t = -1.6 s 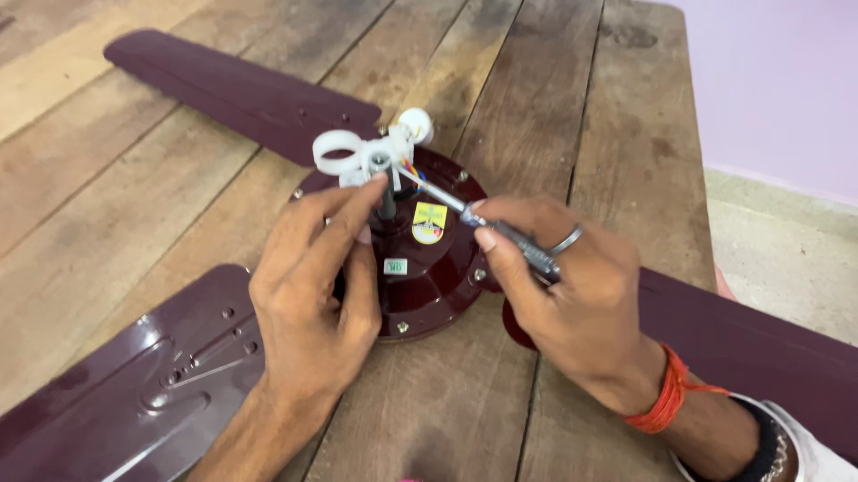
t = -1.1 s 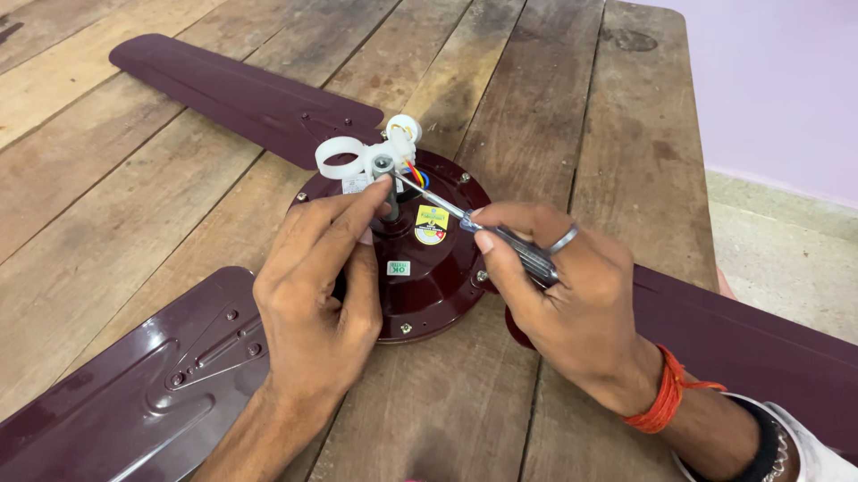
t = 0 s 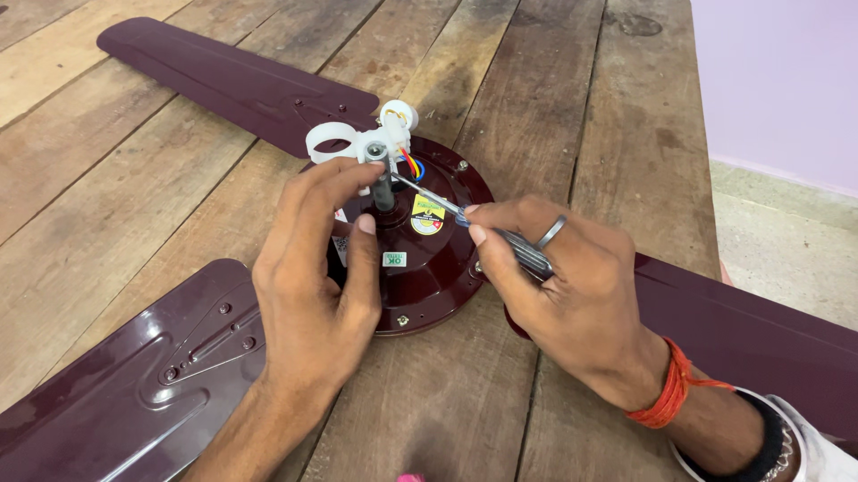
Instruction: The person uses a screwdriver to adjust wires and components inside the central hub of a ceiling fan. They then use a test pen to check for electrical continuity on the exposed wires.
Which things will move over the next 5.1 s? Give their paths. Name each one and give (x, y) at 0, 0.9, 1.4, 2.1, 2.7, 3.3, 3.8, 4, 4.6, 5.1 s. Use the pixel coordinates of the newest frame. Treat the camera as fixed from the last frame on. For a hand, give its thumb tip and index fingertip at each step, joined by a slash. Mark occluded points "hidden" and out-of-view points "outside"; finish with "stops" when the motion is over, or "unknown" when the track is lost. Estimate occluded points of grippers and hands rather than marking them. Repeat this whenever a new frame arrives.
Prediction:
red-capped tester screwdriver: (493, 234) (481, 254) (478, 256) (477, 252) (480, 248) (484, 245) (483, 245) (486, 244) (479, 250) (487, 242)
white cylindrical capacitor: (398, 116) (398, 116) (398, 116) (398, 116) (398, 116) (421, 128) (456, 137) (445, 130) (402, 122) (380, 130)
left hand: (364, 216)/(369, 169) (346, 210)/(327, 141) (346, 211)/(325, 139) (353, 214)/(345, 155) (353, 214)/(344, 153) (352, 216)/(350, 140) (330, 228)/(347, 153) (313, 231)/(346, 152) (346, 221)/(350, 158) (356, 226)/(379, 173)
right hand: (482, 232)/(482, 220) (463, 252)/(459, 237) (463, 254)/(457, 238) (460, 254)/(457, 235) (462, 247)/(459, 233) (470, 244)/(469, 227) (464, 245)/(464, 227) (466, 240)/(467, 224) (463, 246)/(463, 230) (475, 243)/(472, 219)

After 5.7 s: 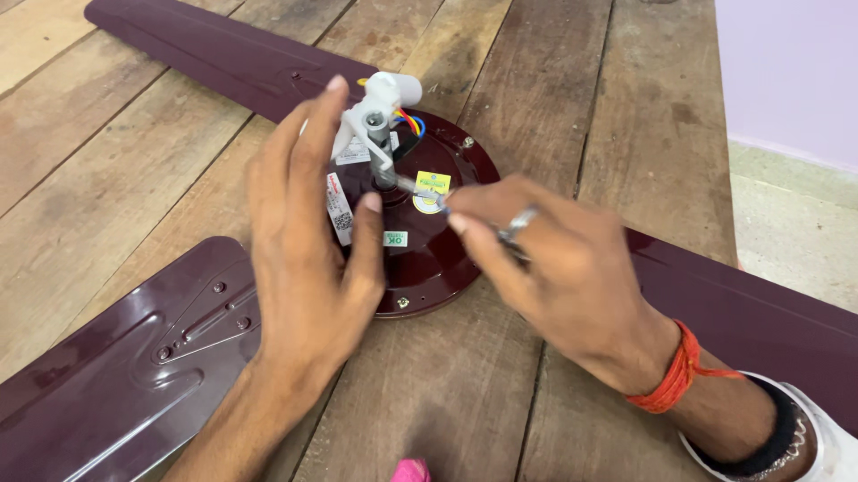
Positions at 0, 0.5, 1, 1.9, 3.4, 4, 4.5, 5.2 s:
red-capped tester screwdriver: (483, 225) (472, 221) (464, 216) (463, 218) (460, 210) (466, 211) (468, 213) (466, 224)
white cylindrical capacitor: (401, 90) (427, 93) (492, 173) stops
left hand: (362, 201)/(330, 92) (373, 203)/(359, 108) (330, 189)/(341, 127) (337, 194)/(345, 131) (366, 198)/(371, 119) stops
right hand: (455, 222)/(452, 207) (459, 243)/(428, 202) (462, 238)/(428, 191) (472, 240)/(426, 203) (464, 229)/(442, 188) (469, 217)/(450, 178) (473, 218)/(451, 181) (471, 236)/(446, 195)

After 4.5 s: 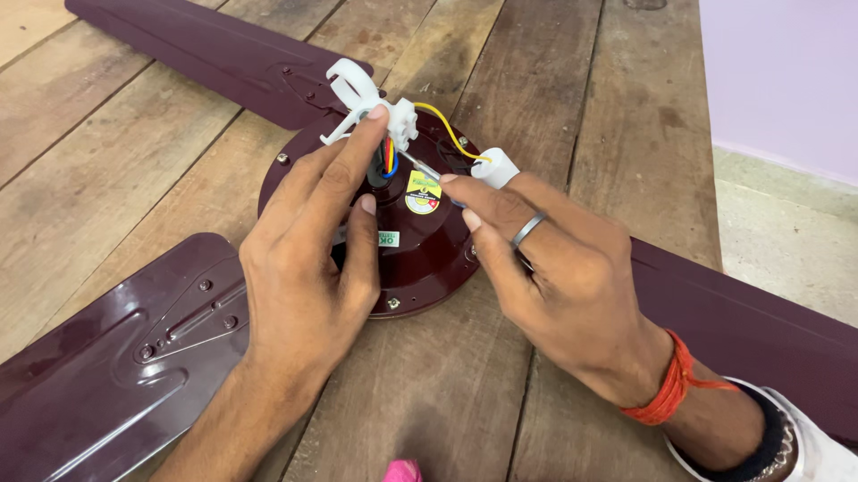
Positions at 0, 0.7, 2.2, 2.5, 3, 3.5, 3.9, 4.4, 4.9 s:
red-capped tester screwdriver: (472, 212) (469, 223) (473, 226) (473, 222) (473, 217) (467, 207) (474, 212) (490, 226) (506, 218)
left hand: (365, 197)/(376, 114) (365, 197)/(376, 114) (366, 197)/(378, 114) (368, 198)/(380, 115) (366, 204)/(376, 119) (367, 199)/(374, 123) (366, 204)/(375, 115) (373, 212)/(376, 114) (375, 213)/(377, 113)
right hand: (476, 217)/(455, 179) (473, 235)/(449, 194) (474, 235)/(452, 201) (473, 225)/(452, 190) (472, 212)/(453, 180) (476, 223)/(453, 184) (490, 230)/(431, 204) (494, 225)/(480, 201) (516, 214)/(495, 191)

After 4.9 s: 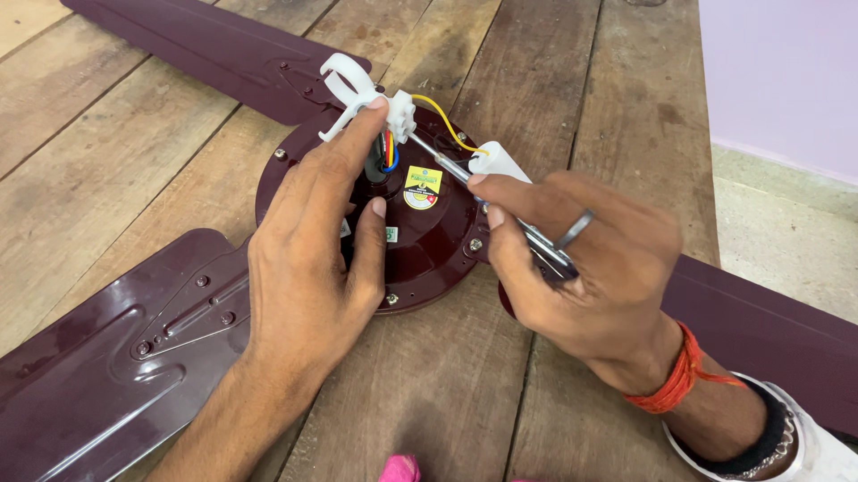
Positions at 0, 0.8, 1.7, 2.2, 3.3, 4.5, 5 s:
red-capped tester screwdriver: (503, 212) (508, 196) (501, 182) (595, 137) (435, 221) (388, 214) (383, 219)
left hand: (371, 207)/(374, 105) (375, 210)/(374, 100) (378, 210)/(373, 97) (378, 209)/(374, 100) (356, 193)/(352, 175) (391, 236)/(379, 202) (378, 235)/(378, 209)
right hand: (513, 208)/(492, 184) (489, 188)/(490, 172) (480, 186)/(478, 169) (594, 151)/(593, 139) (415, 263)/(399, 242) (387, 261)/(387, 245) (382, 270)/(392, 259)

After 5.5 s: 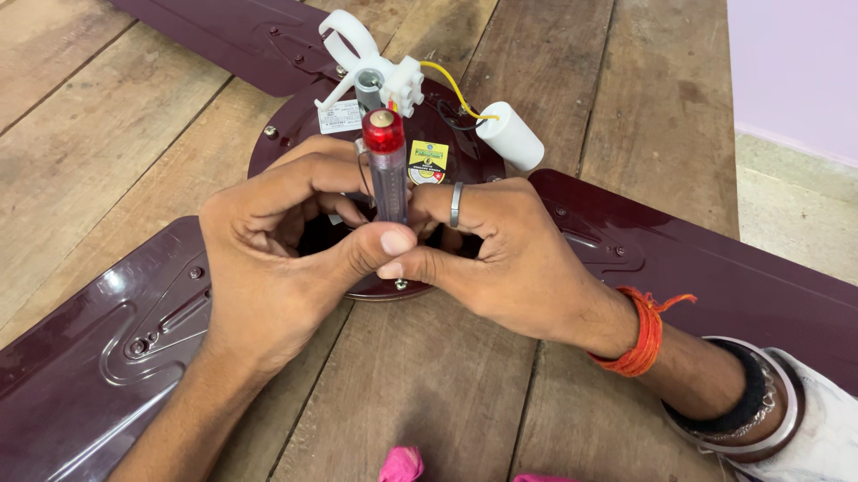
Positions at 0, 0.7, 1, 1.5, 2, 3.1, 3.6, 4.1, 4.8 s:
red-capped tester screwdriver: (391, 205) (386, 205) (386, 197) (386, 193) (360, 183) stops
left hand: (406, 235)/(389, 196) (406, 231)/(389, 207) (388, 229)/(398, 196) (402, 221)/(408, 196) (377, 207)/(385, 188) (383, 206)/(387, 193) (383, 204)/(387, 191) (383, 206)/(387, 193) (381, 198)/(389, 181)
right hand: (383, 270)/(382, 237) (383, 272)/(393, 253) (387, 270)/(390, 253) (387, 274)/(393, 253) (406, 238)/(409, 215) (501, 234)/(480, 255) (463, 187)/(455, 197) (499, 186)/(464, 198) (465, 195)/(471, 201)

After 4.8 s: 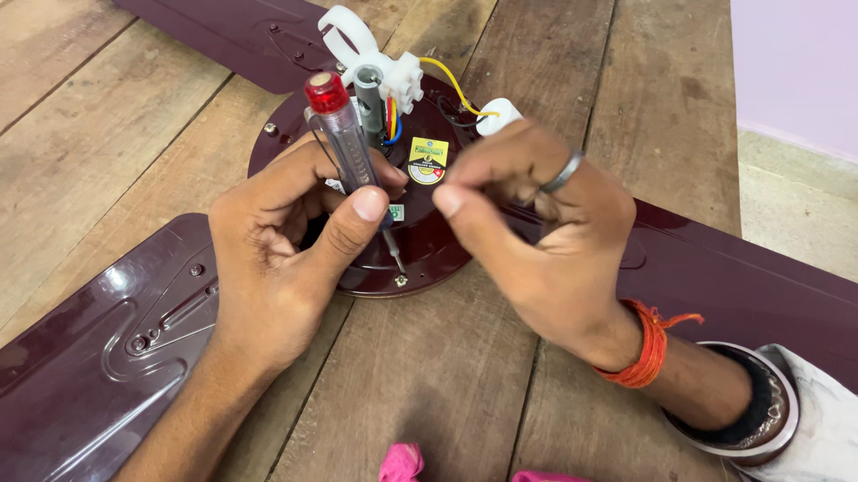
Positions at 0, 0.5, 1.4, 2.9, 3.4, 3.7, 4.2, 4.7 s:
red-capped tester screwdriver: (361, 181) (363, 177) (409, 179) (409, 209) (405, 210) (407, 211) (406, 225) (398, 210)
left hand: (381, 196)/(389, 179) (381, 192)/(395, 170) (345, 170)/(350, 142) (296, 176)/(326, 259) (323, 186)/(263, 91) (313, 226)/(325, 153) (419, 238)/(391, 198) (418, 223)/(391, 196)
right hand: (465, 194)/(471, 199) (516, 199)/(488, 223) (410, 235)/(405, 200) (400, 260)/(405, 235) (398, 263)/(403, 232) (397, 261)/(402, 236) (400, 264)/(402, 245) (398, 270)/(404, 255)

